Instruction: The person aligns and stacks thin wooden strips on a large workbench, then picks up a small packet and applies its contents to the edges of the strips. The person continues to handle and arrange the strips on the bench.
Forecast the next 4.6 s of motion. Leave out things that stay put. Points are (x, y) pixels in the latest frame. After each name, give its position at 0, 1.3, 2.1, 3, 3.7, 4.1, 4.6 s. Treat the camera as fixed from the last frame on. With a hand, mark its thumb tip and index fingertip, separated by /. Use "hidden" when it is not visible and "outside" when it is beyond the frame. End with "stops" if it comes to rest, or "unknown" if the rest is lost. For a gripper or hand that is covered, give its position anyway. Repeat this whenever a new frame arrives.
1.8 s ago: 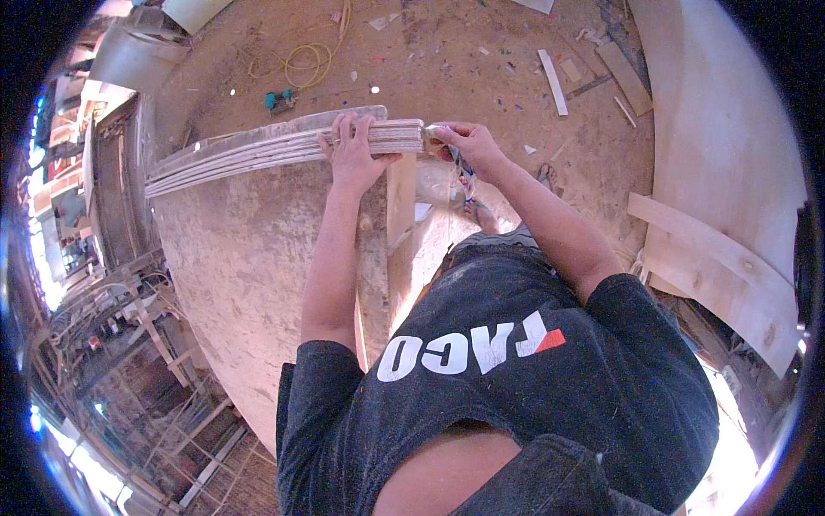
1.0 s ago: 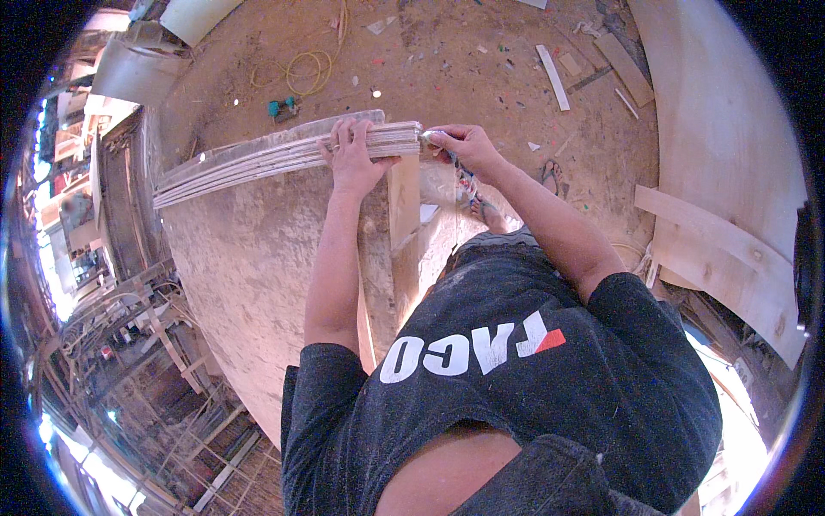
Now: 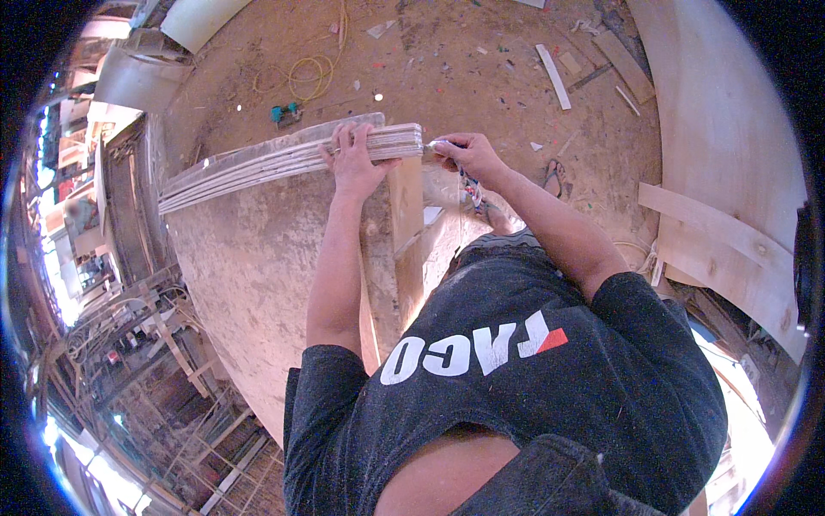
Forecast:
small blue and white glue packet: (460, 169) (602, 148) outside outside (196, 65) (167, 127) (163, 194)
left hand: (397, 163)/(368, 127) (397, 172)/(376, 124) (262, 130)/(239, 156) (213, 150)/(200, 184) (198, 181)/(193, 219) (201, 188)/(202, 208) (200, 188)/(198, 209)
right hand: (436, 145)/(432, 147) (589, 117)/(588, 118) outside outside (183, 75)/(187, 75) (160, 139)/(164, 138) (163, 206)/(170, 203)

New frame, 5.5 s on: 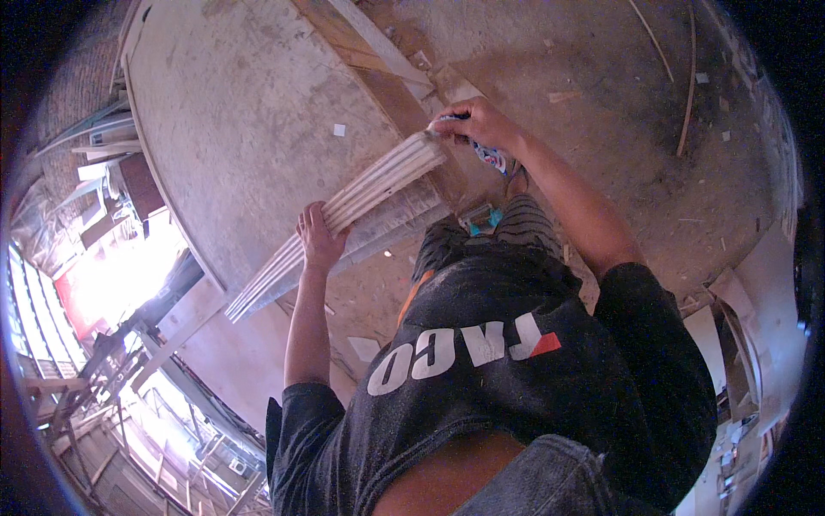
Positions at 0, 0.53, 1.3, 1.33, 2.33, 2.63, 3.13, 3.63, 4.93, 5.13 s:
small blue and white glue packet: (474, 142) (471, 146) (476, 147) (477, 147) (467, 137) (469, 134) (473, 141) (471, 139) (593, 110) (535, 67)
left hand: (348, 228)/(322, 201) (348, 227)/(322, 202) (346, 233)/(321, 206) (346, 233)/(321, 206) (347, 228)/(321, 201) (347, 228)/(321, 201) (347, 227)/(322, 201) (346, 227)/(321, 201) (366, 237)/(316, 213) (351, 288)/(312, 286)
right hand: (436, 128)/(434, 127) (436, 135)/(431, 132) (442, 137)/(440, 132) (441, 137)/(439, 132) (440, 141)/(438, 134) (446, 137)/(445, 129) (444, 150)/(442, 142) (448, 144)/(448, 136) (564, 88)/(567, 79) (464, 87)/(470, 58)

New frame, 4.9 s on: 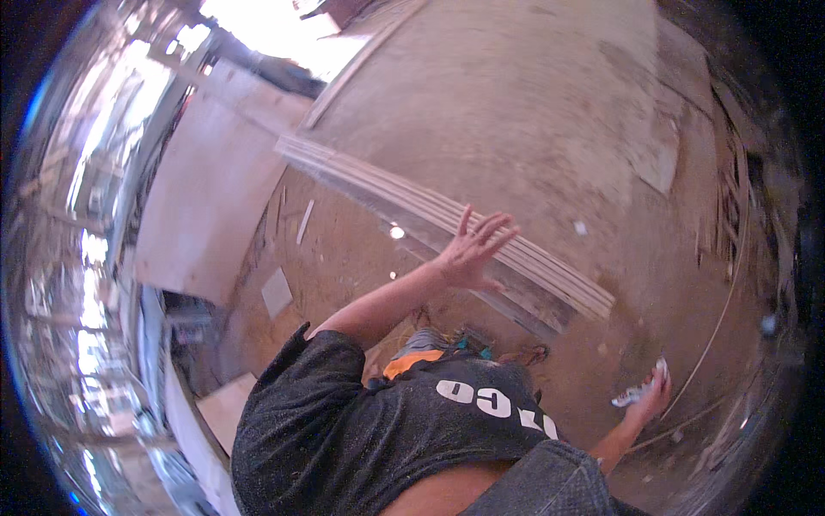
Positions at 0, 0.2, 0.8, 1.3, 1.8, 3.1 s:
small blue and white glue packet: (643, 388) (666, 345) (400, 160) (292, 124) (292, 125) (438, 51)
left hand: (497, 283)/(513, 231) (433, 286)/(419, 245) (304, 301)/(302, 300) (288, 278)/(291, 285) (261, 238)/(260, 242) (367, 45)/(369, 43)
right hand: (660, 367)/(662, 364) (661, 320)/(674, 314) (356, 163)/(354, 148) (270, 123)/(267, 114) (273, 114)/(279, 106) (283, 169)/(283, 180)

